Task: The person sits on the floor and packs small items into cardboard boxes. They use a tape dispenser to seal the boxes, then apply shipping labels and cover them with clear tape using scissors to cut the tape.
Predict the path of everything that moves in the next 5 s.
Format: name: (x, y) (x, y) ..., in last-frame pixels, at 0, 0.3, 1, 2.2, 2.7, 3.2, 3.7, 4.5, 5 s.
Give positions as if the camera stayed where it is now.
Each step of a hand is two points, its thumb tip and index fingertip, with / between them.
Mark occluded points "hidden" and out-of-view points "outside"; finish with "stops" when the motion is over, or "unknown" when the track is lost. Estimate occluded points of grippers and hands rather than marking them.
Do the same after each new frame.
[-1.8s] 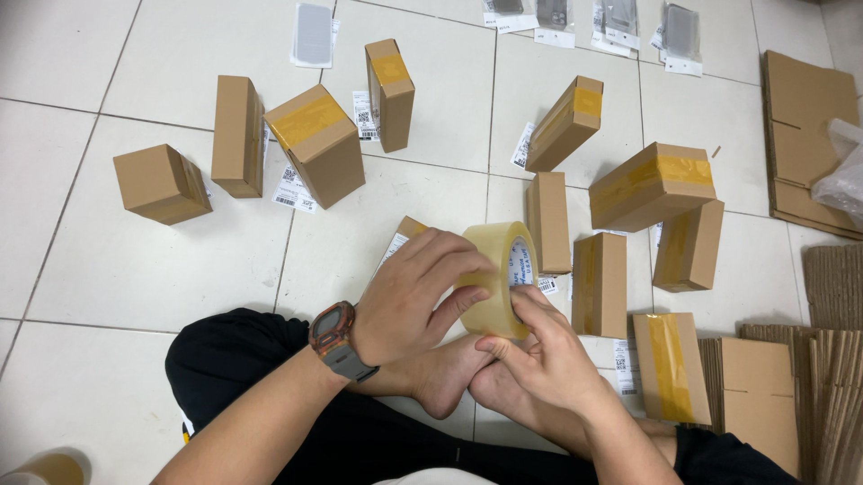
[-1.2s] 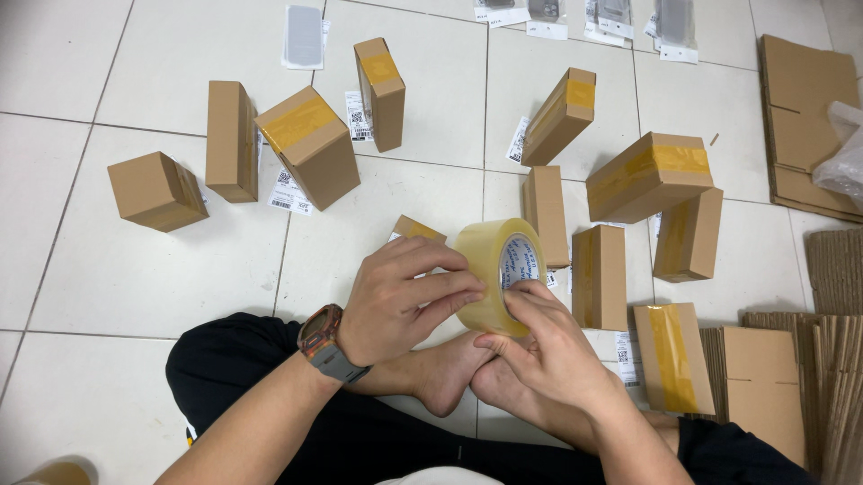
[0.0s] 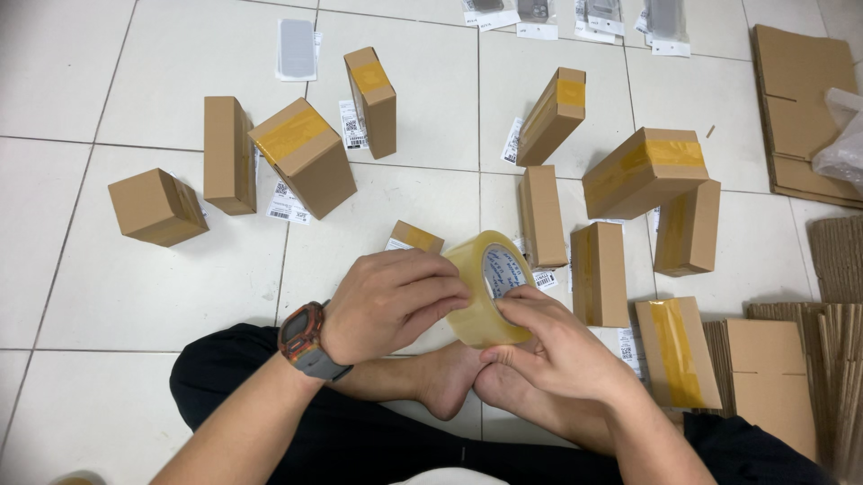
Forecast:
clear tape roll: (487, 287) (488, 290) (482, 295) (460, 291) (474, 273) (464, 284) (471, 296) stops
small cardboard box with shipping label: (413, 241) (413, 241) (413, 241) (413, 241) (413, 241) (419, 258) (423, 310) (410, 319) (412, 313)
left hand: (460, 302)/(460, 291) (458, 301)/(450, 289) (450, 304)/(444, 294) (435, 288)/(429, 290) (377, 223)/(370, 229) (410, 251)/(391, 247) (383, 264)/(391, 270) (388, 271)/(390, 275) (414, 280)/(396, 273)
right hand: (491, 356)/(490, 308) (489, 358)/(483, 314) (483, 362)/(473, 320) (453, 322)/(464, 298) (473, 273)/(481, 278) (464, 279)/(465, 280) (705, 422)/(702, 418) (590, 446)/(595, 461) (562, 400)/(570, 411)

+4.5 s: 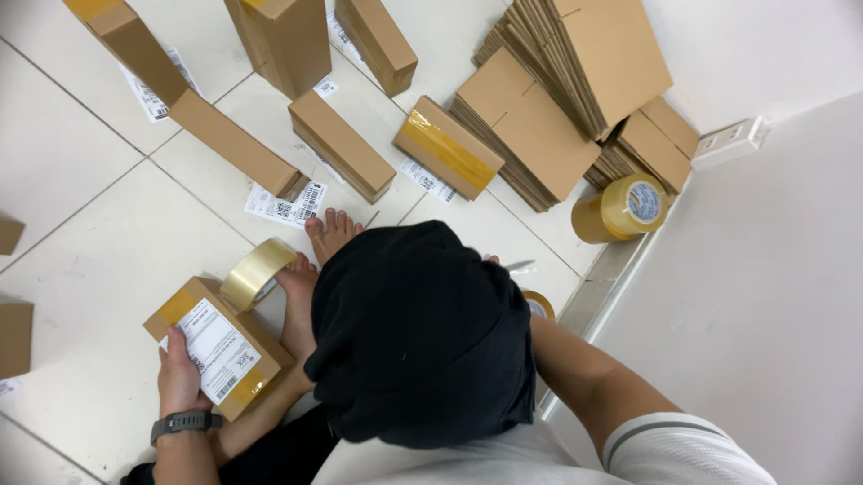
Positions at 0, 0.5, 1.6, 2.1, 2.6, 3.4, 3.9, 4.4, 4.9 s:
clear tape roll: (258, 273) (258, 273) (258, 273) (230, 263) (266, 272) (279, 266) stops
red-handled scissors: (514, 267) hidden (278, 207) (290, 210) (290, 210) (274, 316) (236, 228) stops
small cardboard box with shipping label: (217, 348) (222, 338) (153, 268) (125, 271) (184, 281) (164, 314) outside hidden hidden
cardboard box with yellow tape: (13, 339) (13, 339) (13, 339) (13, 339) (13, 339) (13, 339) (13, 339) (77, 307) (195, 268)
left hand: (171, 323)/(189, 318) (203, 305)/(192, 311) (168, 239)/(111, 220) (186, 271)/(189, 282) (156, 298)/(172, 314) (175, 319)/(153, 326) outside outside (140, 382)/(124, 352)
right hand: (458, 268)/(473, 270) (415, 259)/(432, 257) (288, 227)/(277, 209) (245, 274)/(258, 259) (249, 259)/(276, 259) (314, 335)/(311, 319) (56, 368)/(50, 289) outside (174, 194)/(170, 203)

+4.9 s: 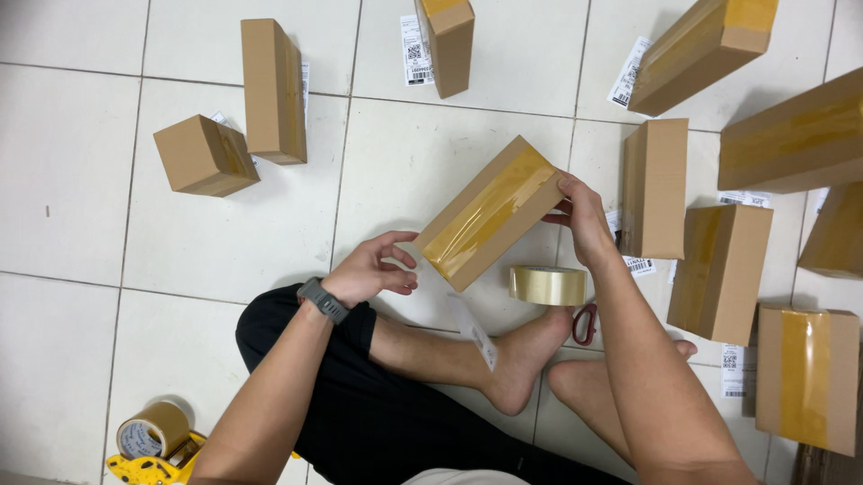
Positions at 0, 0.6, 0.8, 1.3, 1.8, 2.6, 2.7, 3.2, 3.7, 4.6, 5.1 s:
clear tape roll: (547, 284) (547, 284) (547, 284) (534, 285) (549, 277) (548, 278) (552, 277) (556, 280) (578, 268) (548, 255) (554, 284)
red-handled scissors: (589, 311) (589, 311) (589, 311) (589, 311) (589, 311) (589, 311) (589, 311) (589, 311) (589, 311) (589, 311) (607, 299)
cardboard box with yellow tape: (491, 213) (486, 210) (495, 212) (510, 235) (510, 235) (510, 235) (510, 235) (510, 235) (510, 235) (485, 227) (478, 285)
white shipping label: (473, 333) (453, 299) (428, 286) (410, 288) (455, 234) (468, 222) (482, 231) (485, 238) (488, 236) (480, 233) (474, 292)
left hand: (417, 275)/(419, 234) (434, 318)/(427, 266) (411, 294)/(401, 261) (390, 268)/(380, 255) (463, 268)/(461, 249) (490, 274)/(492, 236) (484, 276)/(499, 246) (471, 274)/(512, 247) (478, 272)/(515, 246) (470, 182)/(461, 183) (478, 243)/(459, 221)
right hand: (569, 180)/(546, 171) (496, 203)/(517, 158) (442, 243)/(464, 192) (536, 292)/(554, 247) (545, 295)/(563, 277) (541, 295)/(563, 278) (545, 293)/(566, 278) (546, 288)/(563, 285) (572, 283)/(576, 280) (560, 238)/(563, 248) (584, 324)/(609, 305)

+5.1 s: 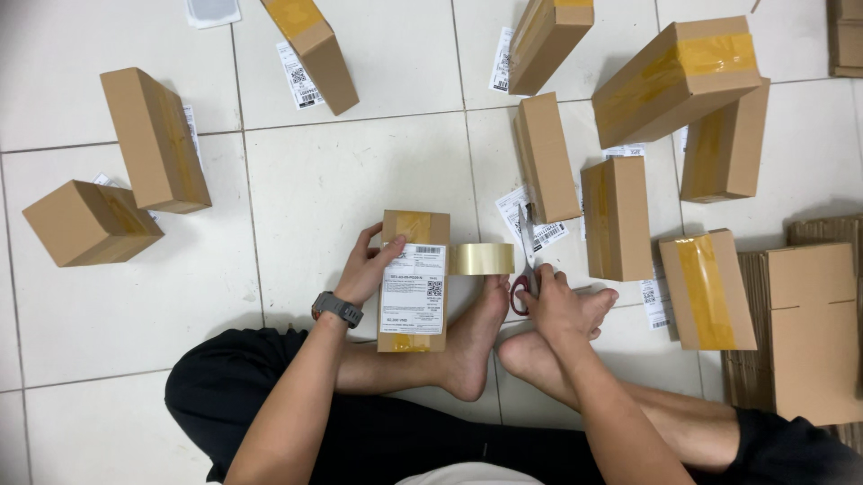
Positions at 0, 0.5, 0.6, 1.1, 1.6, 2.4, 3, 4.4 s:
clear tape roll: (483, 259) (483, 259) (483, 259) (479, 254) (455, 254) (475, 262) stops
red-handled scissors: (529, 263) (454, 298) (499, 285) (529, 234) (529, 234) (509, 302) (506, 255) (506, 255)
cardboard box with yellow tape: (414, 280) (398, 277) (399, 246) (398, 208) (396, 212) (403, 235) (393, 237) hidden
cardboard box with yellow tape: (155, 141) (155, 141) (155, 141) (155, 141) (155, 141) (155, 141) (155, 141) (395, 241)
white shipping label: (413, 288) (397, 282) (399, 255) (395, 218) (393, 220) (401, 241) (395, 250) hidden
white shipping label: (191, 131) (191, 131) (191, 131) (191, 131) (191, 131) (191, 131) (191, 131) (276, 209)
left hand: (402, 241)/(384, 225) (381, 229)/(373, 226) (381, 207)/(362, 195) (451, 235)/(430, 188) (340, 228)/(341, 240) (384, 254)/(368, 236) (383, 270)/(344, 233) (317, 256)/(309, 220)
right hand: (522, 292)/(540, 270) (453, 336)/(457, 318) (494, 304)/(494, 291) (477, 264)/(485, 253) (457, 254)/(475, 251) (514, 342)/(518, 312) (478, 290)/(476, 254) (397, 293)/(420, 266)

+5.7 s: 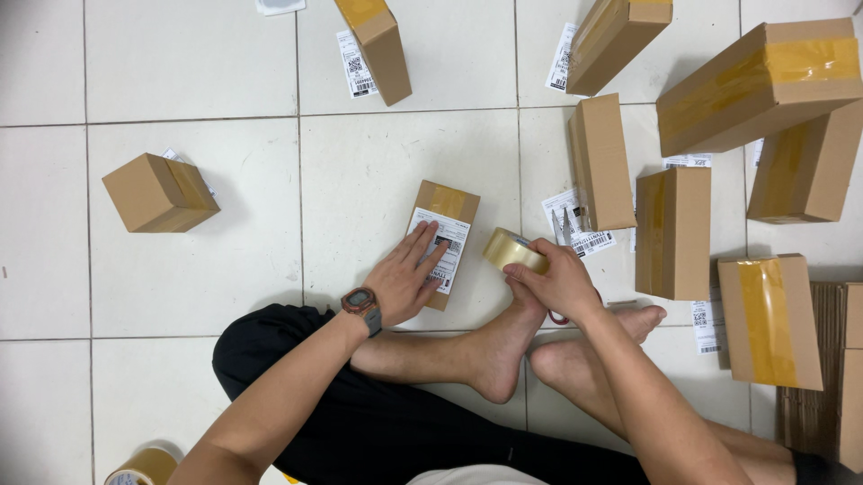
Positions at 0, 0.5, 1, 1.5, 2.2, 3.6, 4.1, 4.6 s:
clear tape roll: (516, 253) (496, 251) (517, 265) (514, 265) (518, 264) (513, 271) stops
red-handled scissors: (562, 249) (562, 249) (562, 249) (517, 351) (570, 228) (555, 285) (558, 293) (569, 255)
cardboard box with yellow tape: (438, 242) (438, 242) (450, 269) (436, 281) (421, 212) (429, 240) (413, 227) hidden
white shipping label: (437, 249) (444, 250) (450, 277) (436, 287) (409, 217) (428, 246) (417, 236) hidden
left hand: (441, 282)/(447, 241) (434, 222)/(430, 230) (443, 236)/(419, 227) (426, 241)/(416, 234) (454, 214)/(449, 155) (434, 255)/(412, 240) (425, 252)/(404, 234) (6, 338)/(45, 251)
right hand: (506, 270)/(523, 261) (486, 260)/(512, 241) (549, 250)/(538, 237) (521, 386)/(518, 352) (530, 265)/(544, 236) (548, 334)/(560, 302) (566, 324)/(566, 299) (394, 200)/(434, 120)

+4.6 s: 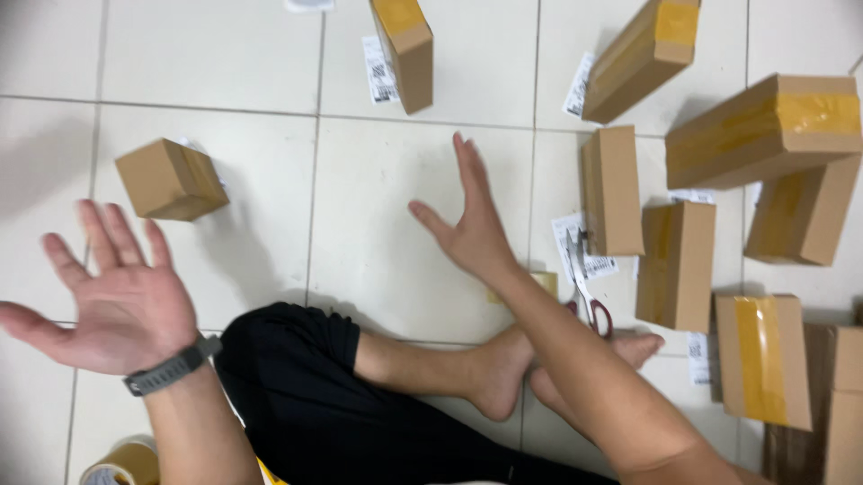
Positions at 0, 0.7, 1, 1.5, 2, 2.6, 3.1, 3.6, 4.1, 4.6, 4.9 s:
clear tape roll: (529, 286) (529, 286) (529, 286) (524, 285) (508, 270) (488, 253) (520, 285) (520, 285) (517, 289) (485, 277) (488, 274)
red-handled scissors: (581, 286) (581, 286) (581, 286) (581, 286) (581, 286) (581, 286) (577, 288) (482, 331) (581, 275) stops
cardboard box with yellow tape: (405, 53) (425, 173) (433, 248) (433, 248) (433, 248) (430, 249) (452, 290) (434, 289) (437, 220) stops
white shipping label: (379, 70) (355, 149) (358, 177) (429, 259) (432, 254) (429, 259) (453, 300) (434, 297) (424, 224) (440, 231) (440, 231)
left hand: outside/(50, 226) (366, 215)/(351, 166) (371, 201)/(368, 184) (427, 287)/(433, 258) (453, 285)/(448, 245) (400, 210)/(392, 216) (462, 257)/(436, 240) (445, 250)/(421, 240) (463, 227)/(475, 178) (435, 246)/(427, 254) (401, 233)/(392, 228)
right hand: (412, 207)/(460, 133) (473, 195)/(482, 146) (486, 220)/(491, 181) (521, 291)/(536, 279) (505, 284)/(517, 277) (489, 246)/(506, 249) (574, 332)/(596, 305) (482, 365)/(482, 347) (535, 294)/(547, 261) (483, 289)/(500, 277) (488, 277)/(500, 270)

